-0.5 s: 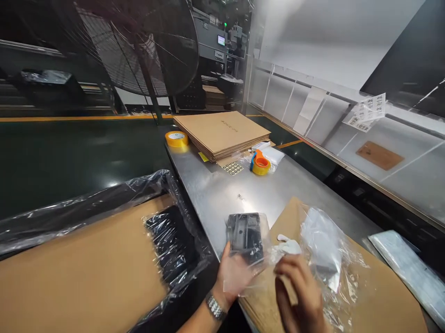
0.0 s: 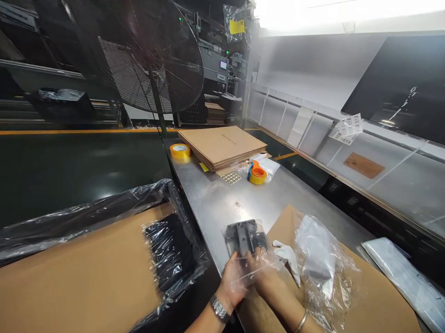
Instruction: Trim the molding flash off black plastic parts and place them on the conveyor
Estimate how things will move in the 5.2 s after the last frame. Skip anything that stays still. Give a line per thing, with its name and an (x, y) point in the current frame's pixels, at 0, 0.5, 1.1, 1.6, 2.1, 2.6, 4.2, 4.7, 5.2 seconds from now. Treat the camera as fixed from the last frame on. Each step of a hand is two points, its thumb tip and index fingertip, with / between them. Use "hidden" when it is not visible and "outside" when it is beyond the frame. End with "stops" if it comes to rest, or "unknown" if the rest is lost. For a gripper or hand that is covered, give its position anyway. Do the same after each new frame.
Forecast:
clear plastic zip bag: (249, 254) (255, 256) (248, 244) (248, 244) (248, 244) (248, 244) (247, 236) (241, 247) (225, 221)
black plastic shell with white writing and string: (238, 242) (250, 284) outside outside outside (268, 332) hidden hidden hidden
black plastic shell with white writing and string: (253, 240) (265, 279) (308, 330) outside outside outside hidden hidden (302, 322)
black plastic sample shell: hidden (248, 229) (240, 223) (240, 223) (240, 223) (240, 223) (240, 218) (242, 244) (274, 296)
left hand: (244, 250)/(252, 254) (245, 241)/(258, 242) unknown
right hand: (254, 262)/(247, 255) (276, 310)/(268, 309) outside outside outside outside (239, 229)/(240, 222) (248, 260)/(244, 260) outside/(275, 332)

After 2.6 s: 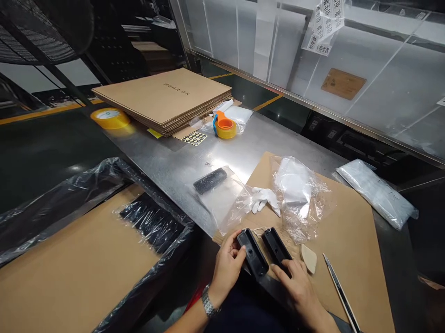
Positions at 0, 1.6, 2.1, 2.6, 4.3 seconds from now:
clear plastic zip bag: (222, 197) (226, 190) (223, 201) (191, 183) (207, 222)
black plastic shell with white writing and string: (252, 254) hidden hidden hidden (253, 245)
black plastic shell with white writing and string: (277, 250) hidden hidden (278, 241) (278, 241)
black plastic sample shell: (210, 180) (210, 176) (213, 200) (242, 235) hidden
left hand: (246, 245)/(243, 230) (204, 175)/(206, 175) (193, 172)/(196, 173) (154, 179)/(151, 187) (180, 184)/(185, 183)
right hand: (283, 277)/(272, 266) (212, 186)/(211, 180) (223, 211)/(219, 212) (257, 259)/(247, 259) unknown

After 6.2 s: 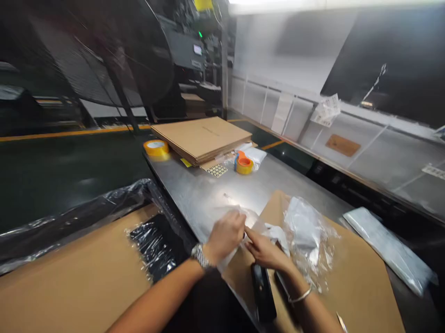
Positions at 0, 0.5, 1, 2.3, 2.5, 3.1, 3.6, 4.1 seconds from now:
clear plastic zip bag: (233, 231) (234, 224) (233, 225) (237, 228) (237, 228) (236, 228) (233, 226) (247, 237)
black plastic shell with white writing and string: (263, 290) (263, 290) (261, 290) (288, 307) (293, 307) (274, 300) (247, 266) (232, 231)
black plastic shell with white writing and string: (284, 287) (290, 290) (277, 282) (310, 310) (314, 309) (297, 303) (257, 254) (243, 229)
left hand: (243, 227)/(248, 233) (236, 224)/(239, 225) (233, 232)/(235, 234) (239, 242)/(242, 232) (239, 245)/(244, 232) (239, 245)/(247, 232) (236, 246)/(241, 233) (257, 261)/(267, 250)
right hand: (244, 240)/(243, 229) (293, 309)/(294, 306) (279, 296)/(276, 304) (314, 316)/(298, 304) (318, 321)/(306, 310) (306, 306)/(288, 297) (259, 263)/(256, 269) (234, 230)/(232, 226)

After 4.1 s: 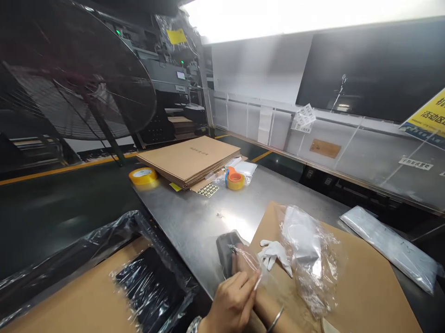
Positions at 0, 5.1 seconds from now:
clear plastic zip bag: (240, 259) (258, 181)
right hand: (226, 254)/(224, 249) outside

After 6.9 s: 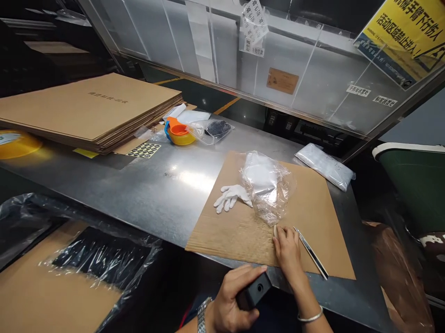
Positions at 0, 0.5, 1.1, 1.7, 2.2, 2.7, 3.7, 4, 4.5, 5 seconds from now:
plain black molded part: (254, 291) (256, 313) (257, 300) (252, 292) (249, 279) (234, 257) (246, 256) (239, 256) (251, 265) (261, 290)
beige wedge-shaped pad: (278, 230) (269, 305) (269, 293) (277, 257) (259, 278) (252, 298) (239, 283) (245, 290) (285, 234) (288, 235)
left hand: (258, 322)/(267, 269) (267, 324)/(274, 319) (267, 309)/(269, 322) (253, 254)/(272, 300) (249, 245)/(270, 255) (225, 230)/(245, 246) (246, 239)/(256, 262) (237, 236)/(247, 247) (262, 276)/(263, 249) (270, 305)/(275, 278)
right hand: (276, 235)/(275, 227) (274, 325)/(258, 293) (276, 309)/(264, 281) (278, 266)/(273, 246) (265, 291)/(262, 265) (258, 310)/(251, 285) (249, 294)/(240, 272) (252, 300)/(243, 296) (284, 235)/(285, 223) (275, 281)/(271, 273)

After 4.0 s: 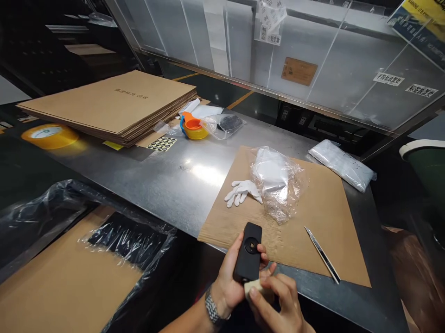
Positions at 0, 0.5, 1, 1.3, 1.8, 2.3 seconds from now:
plain black molded part: (249, 253) (261, 263) (270, 289) (270, 292) (271, 285) (249, 268)
beige wedge-shaped pad: (254, 287) (296, 234) (300, 235) stops
left hand: (247, 232)/(257, 244) (272, 275)/(274, 247) (280, 306)/(285, 279) (282, 314)/(284, 287) (280, 300)/(285, 280) (248, 239)/(269, 261)
right hand: (261, 297)/(252, 292) (294, 234)/(296, 223) (286, 282)/(281, 273) (286, 286)/(283, 287) (288, 279)/(290, 284) (315, 245)/(315, 248)

